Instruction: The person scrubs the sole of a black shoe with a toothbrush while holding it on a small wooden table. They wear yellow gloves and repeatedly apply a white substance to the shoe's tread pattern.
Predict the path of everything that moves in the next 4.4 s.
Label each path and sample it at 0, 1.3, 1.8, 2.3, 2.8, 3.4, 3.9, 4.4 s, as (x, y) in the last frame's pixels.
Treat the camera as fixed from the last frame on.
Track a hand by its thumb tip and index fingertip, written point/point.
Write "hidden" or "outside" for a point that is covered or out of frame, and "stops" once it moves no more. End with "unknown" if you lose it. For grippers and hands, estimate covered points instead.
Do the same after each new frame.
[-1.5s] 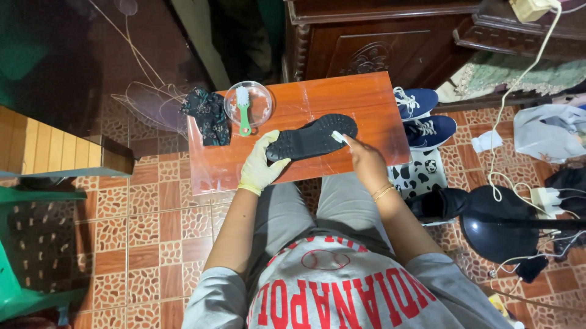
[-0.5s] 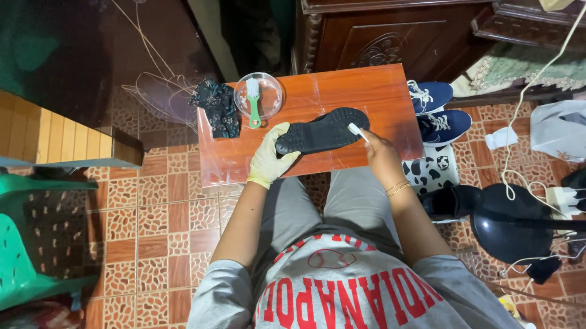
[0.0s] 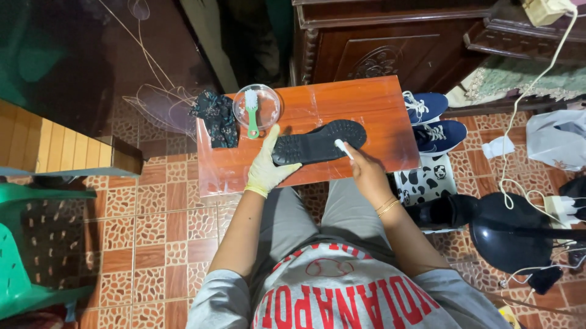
white toothbrush: (347, 152) (352, 157) (333, 159) (335, 141) (322, 145) (323, 142) (312, 149) (297, 152)
left hand: (298, 167)/(275, 126) (298, 165)/(277, 126) (298, 165)/(277, 126) (298, 167)/(277, 126) (298, 167)/(276, 125) (296, 165)/(275, 126) (293, 166)/(272, 126) (287, 165)/(263, 124)
right hand: (351, 162)/(343, 142) (357, 166)/(348, 149) (338, 167)/(327, 154) (342, 149)/(330, 133) (329, 154)/(317, 137) (330, 150)/(320, 134) (317, 158)/(306, 142) (306, 162)/(291, 146)

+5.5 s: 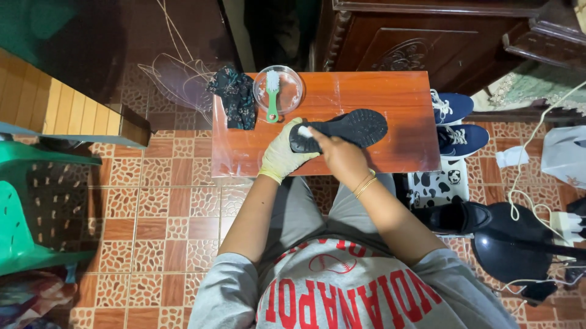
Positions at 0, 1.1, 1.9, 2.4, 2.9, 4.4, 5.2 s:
white toothbrush: (315, 138) (329, 150) (345, 139) (335, 132) (355, 120) (365, 125) (349, 136)
left hand: (317, 158)/(299, 120) (313, 159)/(297, 120) (316, 157)/(299, 121) (309, 153)/(298, 122) (306, 153)/(296, 125) (313, 154)/(296, 119) (312, 156)/(296, 121)
right hand: (326, 148)/(309, 129) (336, 160)/(324, 144) (351, 150)/(340, 132) (344, 147)/(331, 123) (361, 130)/(352, 110) (369, 135)/(363, 117) (356, 146)/(345, 130)

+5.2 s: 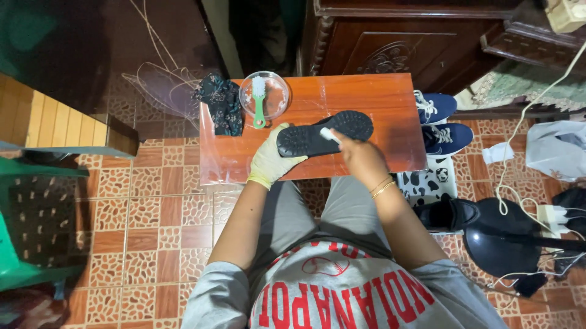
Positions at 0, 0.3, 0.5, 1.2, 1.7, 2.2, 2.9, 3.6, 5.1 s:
white toothbrush: (337, 140) (329, 149) (336, 142) (316, 151) (319, 145) (313, 147) (314, 144) stops
right hand: (344, 149)/(333, 134) (330, 158)/(334, 151) (339, 150)/(342, 150) (320, 158)/(322, 158) (320, 150)/(324, 152) (317, 153)/(319, 154) (316, 150)/(319, 151) stops

